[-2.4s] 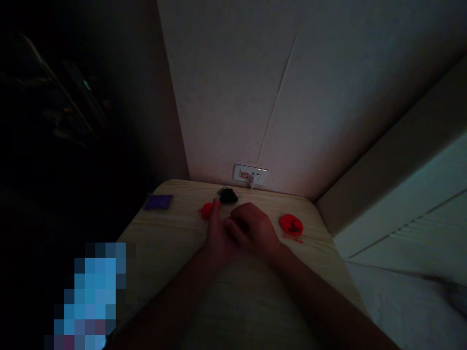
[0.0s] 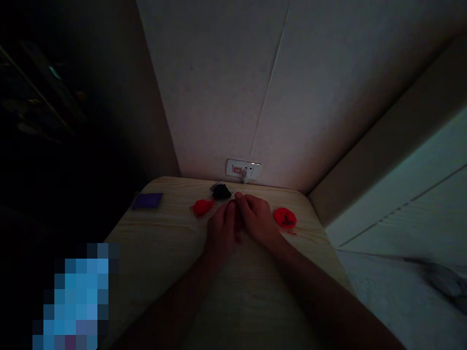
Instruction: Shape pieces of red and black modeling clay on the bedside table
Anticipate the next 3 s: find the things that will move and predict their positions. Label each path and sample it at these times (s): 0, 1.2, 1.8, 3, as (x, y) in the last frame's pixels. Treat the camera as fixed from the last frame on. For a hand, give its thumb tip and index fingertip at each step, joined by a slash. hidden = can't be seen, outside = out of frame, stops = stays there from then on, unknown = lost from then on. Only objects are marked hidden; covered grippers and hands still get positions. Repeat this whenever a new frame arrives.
left hand: (234, 202)/(240, 213) (222, 199)/(229, 210) (224, 201)/(229, 212) unknown
right hand: (236, 193)/(240, 213) (225, 206)/(231, 225) (235, 197)/(238, 218) (231, 201)/(228, 212)

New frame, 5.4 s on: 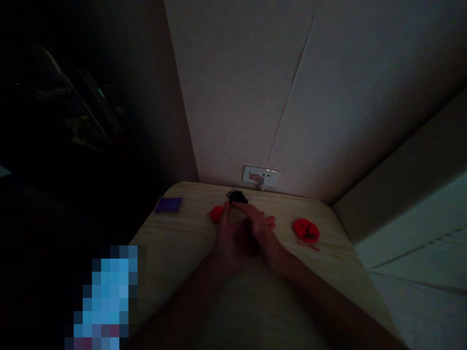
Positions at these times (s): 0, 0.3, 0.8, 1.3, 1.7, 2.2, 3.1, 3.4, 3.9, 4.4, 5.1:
dark red modeling clay: (250, 237) (245, 239) (254, 220) (261, 220) (269, 238) (267, 236) (266, 230) (265, 230) (272, 249) (274, 254) (272, 257)
left hand: (231, 201)/(261, 212) (233, 203)/(259, 217) (264, 215)/(268, 210) (273, 225)/(273, 220) (281, 238)/(278, 238) (268, 226)/(272, 229) (270, 225)/(271, 227) (262, 219)/(265, 222) (271, 228)/(272, 239) (274, 235)/(272, 247) (270, 232)/(266, 249)
right hand: (253, 222)/(234, 205) (244, 219)/(241, 224) (261, 200)/(259, 212) (265, 197)/(269, 216) (252, 211)/(265, 225) (258, 203)/(270, 225) (254, 213)/(263, 225) (260, 205)/(269, 223) (273, 226)/(276, 243) (276, 233)/(278, 249) (273, 232)/(278, 250)

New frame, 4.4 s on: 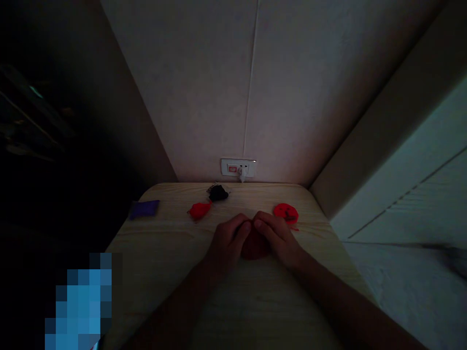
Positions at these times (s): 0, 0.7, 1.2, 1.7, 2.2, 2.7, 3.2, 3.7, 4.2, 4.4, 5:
left hand: (252, 223)/(252, 234) (248, 220)/(247, 237) (247, 218)/(246, 234) (250, 223)/(251, 236) (247, 219)/(243, 236) (247, 217)/(249, 227) (244, 215)/(247, 231) (239, 211)/(243, 229) (246, 218)/(245, 235) (245, 216)/(244, 232) (246, 218)/(245, 236)
right hand: (253, 220)/(258, 235) (251, 220)/(258, 237) (252, 221)/(258, 239) (254, 217)/(258, 233) (253, 218)/(258, 234) (252, 219)/(259, 234) (254, 215)/(255, 234) (253, 219)/(260, 239) (249, 221)/(256, 241) (244, 230)/(249, 244) (250, 221)/(255, 237)

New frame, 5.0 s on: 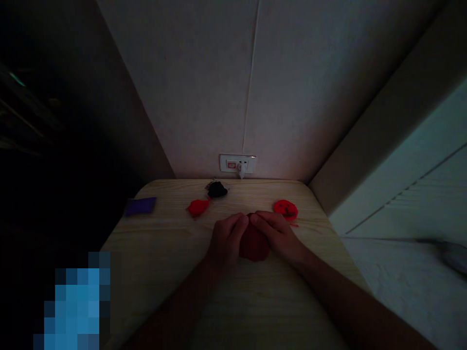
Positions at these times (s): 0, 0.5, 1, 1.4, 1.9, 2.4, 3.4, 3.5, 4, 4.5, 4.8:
dark red modeling clay: (253, 240) (252, 238) (252, 234) (252, 231) (253, 235) (254, 239) (253, 230) (255, 231) (252, 231) (253, 240) (254, 234)
left hand: (246, 215)/(245, 233) (245, 212)/(246, 229) (247, 214)/(251, 224) (246, 212)/(251, 222) (244, 212)/(244, 230) (247, 212)/(245, 229) (248, 213)/(254, 215) (250, 215)/(255, 216) (241, 208)/(249, 221) (246, 210)/(246, 227) (250, 214)/(252, 226)
right hand: (251, 218)/(256, 233) (249, 222)/(252, 237) (254, 216)/(254, 234) (249, 223)/(246, 225) (249, 222)/(253, 233) (254, 215)/(259, 236) (250, 221)/(244, 224) (250, 221)/(244, 225) (253, 216)/(254, 232) (254, 215)/(259, 235) (254, 212)/(255, 231)

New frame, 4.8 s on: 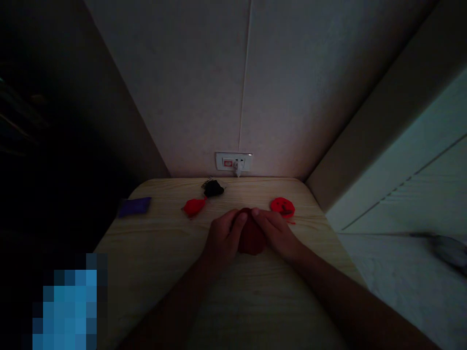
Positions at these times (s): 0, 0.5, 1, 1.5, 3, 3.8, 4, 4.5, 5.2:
dark red modeling clay: (251, 232) (252, 239) (252, 230) (250, 226) (247, 232) (245, 230) (249, 219) (253, 223) (252, 224)
left hand: (246, 213)/(249, 224) (248, 218)/(251, 226) (248, 214)/(253, 219) (243, 211)/(249, 214) (241, 207)/(243, 224) (235, 203)/(237, 218) (247, 211)/(247, 227) (247, 211)/(249, 230) (242, 210)/(248, 226)
right hand: (251, 211)/(252, 229) (246, 217)/(250, 232) (249, 215)/(247, 223) (248, 216)/(244, 225) (246, 226)/(246, 232) (242, 228)/(246, 241) (249, 216)/(246, 231) (249, 215)/(241, 223) (249, 218)/(246, 229)

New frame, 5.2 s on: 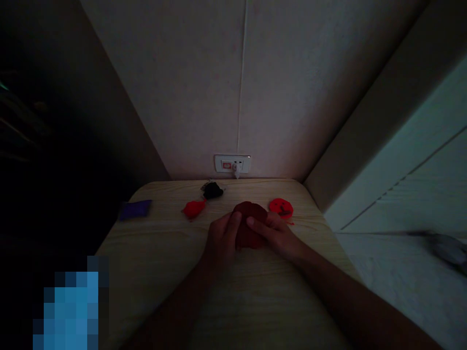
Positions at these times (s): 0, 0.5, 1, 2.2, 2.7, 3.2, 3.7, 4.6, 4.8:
dark red modeling clay: (251, 225) (246, 225) (245, 228) (240, 229) (240, 229) (241, 229) (245, 219) (252, 231) (254, 223)
left hand: (241, 211)/(247, 227) (232, 211)/(238, 229) (225, 218)/(240, 221) (224, 215)/(237, 219) (224, 215)/(237, 220) (224, 215)/(239, 218) (246, 222)/(243, 234) (254, 231)/(252, 239) (256, 224)/(253, 224)
right hand: (248, 220)/(245, 230) (253, 221)/(255, 236) (252, 222)/(256, 239) (253, 253)/(245, 246) (255, 254)/(247, 244) (249, 242)/(249, 248) (254, 222)/(253, 232) (254, 214)/(251, 222) (255, 210)/(254, 215)

